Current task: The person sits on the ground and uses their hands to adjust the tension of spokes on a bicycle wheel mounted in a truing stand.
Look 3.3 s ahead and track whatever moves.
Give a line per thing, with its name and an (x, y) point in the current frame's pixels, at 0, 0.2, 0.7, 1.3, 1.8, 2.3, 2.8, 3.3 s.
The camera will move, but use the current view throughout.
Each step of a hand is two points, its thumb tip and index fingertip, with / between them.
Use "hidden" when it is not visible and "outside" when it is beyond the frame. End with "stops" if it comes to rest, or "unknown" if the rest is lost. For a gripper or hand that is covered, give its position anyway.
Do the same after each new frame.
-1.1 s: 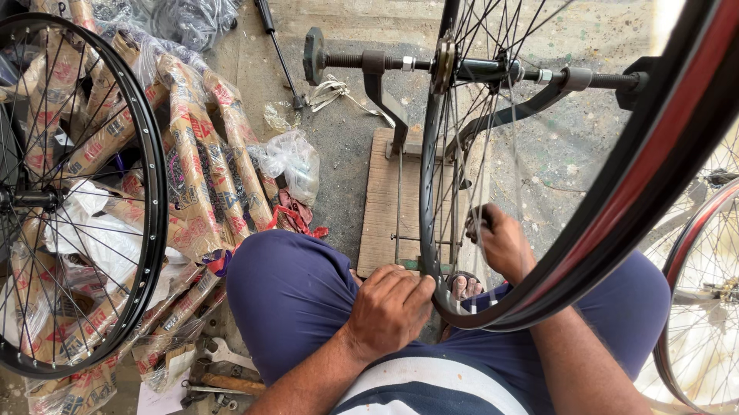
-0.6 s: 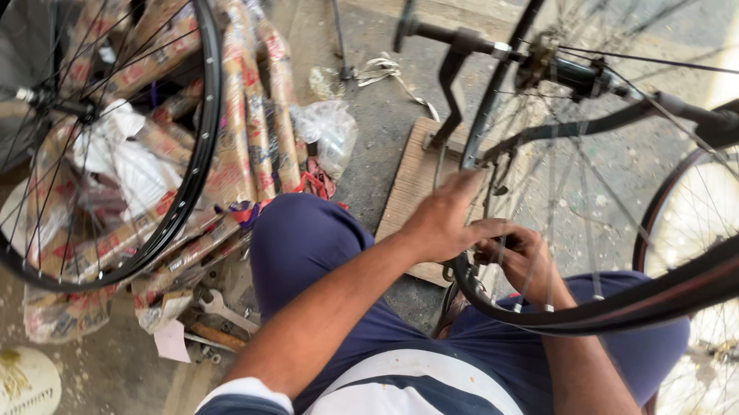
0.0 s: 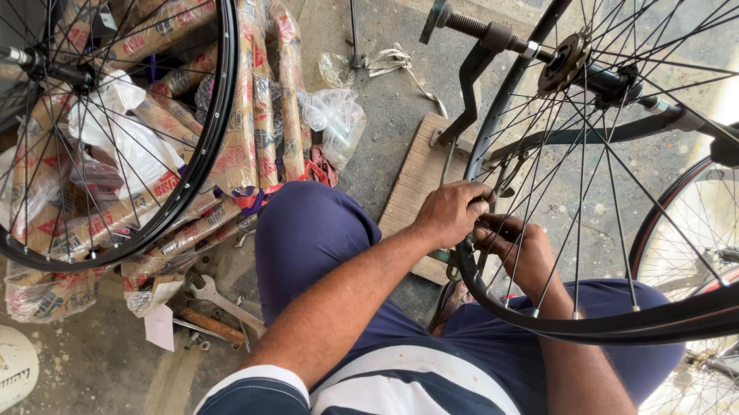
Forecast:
black bicycle wheel with red rim tape and sprocket: (600, 81) (603, 82) (594, 81) (576, 85) (601, 84) (566, 84) stops
small round metal spoke wrench: (480, 225) (480, 224) (479, 242) (465, 227) (488, 214) (492, 214) stops
left hand: (486, 207)/(488, 199) (487, 208)/(489, 200) (482, 253)/(488, 238) (473, 245)/(458, 220) (518, 336)/(515, 305) (442, 288)/(450, 269) stops
right hand: (479, 232)/(481, 219) (471, 231)/(479, 226) (481, 255)/(481, 246) (471, 230)/(469, 224) (493, 214)/(500, 206) (497, 212)/(502, 207) stops

